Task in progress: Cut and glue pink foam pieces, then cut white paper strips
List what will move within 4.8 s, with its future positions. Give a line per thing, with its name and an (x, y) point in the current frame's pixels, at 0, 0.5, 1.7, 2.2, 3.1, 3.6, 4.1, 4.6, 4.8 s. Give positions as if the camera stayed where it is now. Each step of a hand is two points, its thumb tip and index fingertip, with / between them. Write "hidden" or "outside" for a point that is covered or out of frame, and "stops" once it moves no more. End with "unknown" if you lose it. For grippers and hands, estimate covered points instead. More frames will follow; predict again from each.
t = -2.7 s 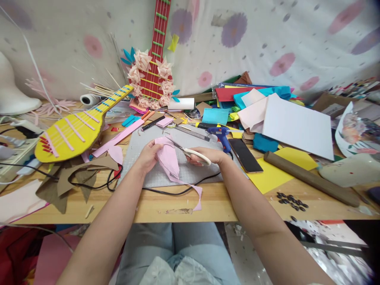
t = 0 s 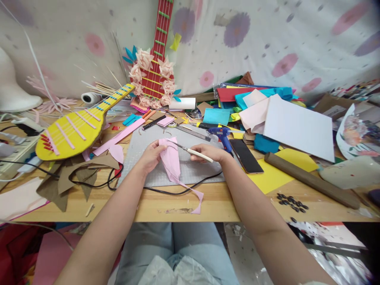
white-handled scissors: (188, 150) (198, 141) (197, 134) (196, 133) (196, 132) (191, 147) (188, 145) (183, 147) (183, 147)
pink foam piece: (170, 158) (169, 155) (176, 154) (176, 154) (175, 153) (165, 148) (164, 153) stops
left hand: (170, 147)/(169, 144) (165, 141)/(163, 142) (172, 144)/(170, 145) (173, 148)/(169, 144) (156, 134)/(156, 142) (161, 138)/(157, 139) (160, 142)/(155, 144) (156, 144)/(154, 145) (157, 144)/(154, 145)
right hand: (189, 160)/(194, 159) (195, 150)/(202, 150) (180, 141)/(190, 138) (180, 142)/(189, 139) (180, 142)/(188, 139) (190, 155)/(195, 155) (191, 151)/(196, 148) (187, 151)/(192, 148) (188, 150)/(192, 147)

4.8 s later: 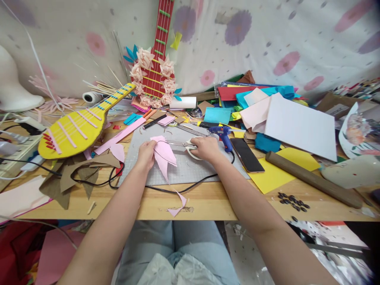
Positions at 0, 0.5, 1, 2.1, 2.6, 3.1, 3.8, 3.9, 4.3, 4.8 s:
white-handled scissors: (184, 146) (184, 146) (184, 146) (194, 146) (188, 146) (186, 145) (183, 143) (183, 142) (187, 141) (193, 141)
pink foam piece: (163, 154) (163, 154) (163, 154) (160, 147) (163, 152) (164, 153) (167, 153) (167, 153) (168, 152) (172, 149)
left hand: (157, 143)/(155, 144) (158, 143)/(155, 145) (158, 143)/(154, 145) (158, 138)/(154, 138) (161, 141)/(156, 143) (163, 141)/(158, 143) (166, 142)/(160, 144) (166, 142)/(161, 144) (169, 141)/(163, 143) (174, 139)/(168, 140)
right hand: (189, 149)/(193, 146) (189, 149)/(193, 146) (188, 150)/(193, 146) (192, 153)/(199, 157) (186, 149)/(196, 162) unknown

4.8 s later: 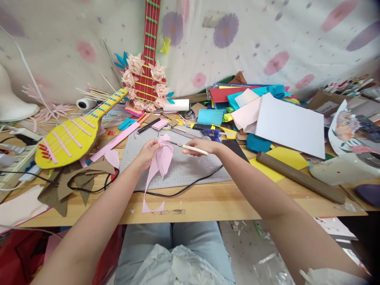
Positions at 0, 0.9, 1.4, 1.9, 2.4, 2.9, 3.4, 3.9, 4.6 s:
pink foam piece: (164, 155) (161, 156) (161, 157) (160, 158) (160, 157) (159, 133) (153, 139) (153, 142) (154, 143)
right hand: (181, 153)/(189, 154) (185, 155)/(194, 155) (183, 155)/(192, 156) (183, 156)/(193, 155) (184, 156)/(194, 155) (176, 147)/(185, 151) (172, 151)/(182, 156) (173, 152)/(183, 155) (176, 152)/(185, 155)

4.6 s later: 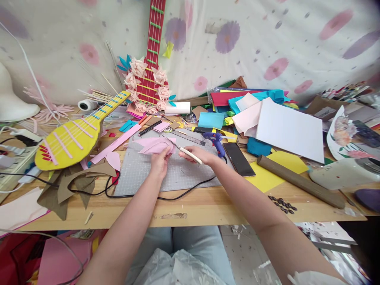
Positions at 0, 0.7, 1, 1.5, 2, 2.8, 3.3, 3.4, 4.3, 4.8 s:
white-handled scissors: (181, 149) (187, 149) (191, 150) (190, 150) (190, 150) (188, 149) (189, 151) (189, 151) (191, 152) (187, 152)
pink foam piece: (157, 146) (160, 144) (162, 144) (163, 144) (165, 145) (165, 146) (166, 148) stops
left hand: (170, 147)/(166, 144) (173, 148)/(169, 144) (175, 150)/(170, 144) (178, 153)/(174, 146) (179, 154)/(177, 146) (180, 153)/(177, 146) (170, 145)/(166, 140) (170, 146)/(165, 140) (171, 146)/(167, 144) (174, 148)/(170, 143)
right hand: (179, 156)/(187, 158) (185, 157)/(194, 157) (189, 158)/(198, 157) (189, 157)/(197, 160) (189, 157)/(196, 159) (188, 156)/(195, 157) (189, 158)/(197, 157) (188, 158)/(197, 158) (190, 160)/(201, 158) (186, 158)/(195, 160)

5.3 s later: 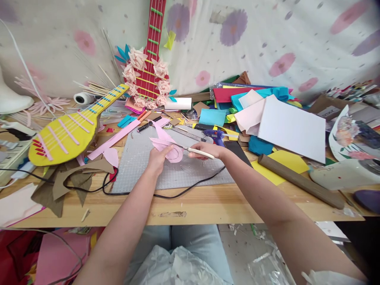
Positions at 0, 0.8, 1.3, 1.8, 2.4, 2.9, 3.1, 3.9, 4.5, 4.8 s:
pink foam piece: (169, 148) (170, 149) (172, 150) (175, 150) (176, 151) (178, 155) stops
left hand: (175, 146)/(171, 141) (176, 148)/(174, 142) (177, 149)/(174, 143) (173, 144)/(171, 143) (173, 144)/(172, 144) (175, 146)/(174, 145) (176, 147)/(174, 146) (178, 148)/(176, 148) (178, 149)/(177, 149) (175, 146)/(173, 146)
right hand: (188, 158)/(198, 156) (185, 156)/(196, 157) (187, 157)/(196, 155) (190, 157)/(199, 158) (188, 156)/(197, 156) (189, 156)/(197, 157) (190, 156)/(197, 158) (187, 156)/(196, 155) (185, 156)/(195, 155) (185, 150)/(195, 153)

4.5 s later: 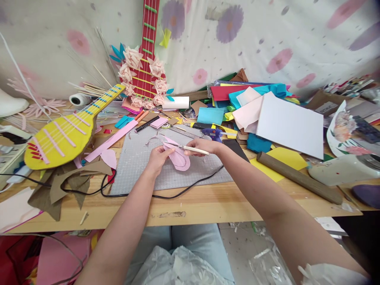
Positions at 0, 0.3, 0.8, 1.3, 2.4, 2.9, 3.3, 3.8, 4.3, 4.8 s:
white-handled scissors: (185, 147) (185, 143) (185, 135) (183, 138) (184, 146) (182, 149) stops
pink foam piece: (178, 157) (177, 155) (166, 146) (168, 151) (157, 147) (158, 148) (161, 147) (161, 146) (152, 139) (152, 139)
left hand: (176, 149)/(175, 149) (173, 146)/(171, 146) (163, 141)/(160, 140) (168, 145)/(167, 140) (152, 144)/(148, 146) (154, 145)/(149, 146) (156, 145)/(151, 145) (155, 144)/(150, 144) (149, 140)/(145, 141) (148, 142)/(145, 143)
right hand: (183, 156)/(193, 154) (183, 150)/(193, 152) (177, 149)/(184, 145) (178, 151)/(183, 146) (180, 153)/(188, 154) (179, 158)/(191, 159) (176, 154)/(189, 159) (179, 155)/(191, 159) (180, 159)/(186, 160) (179, 156)/(188, 159)

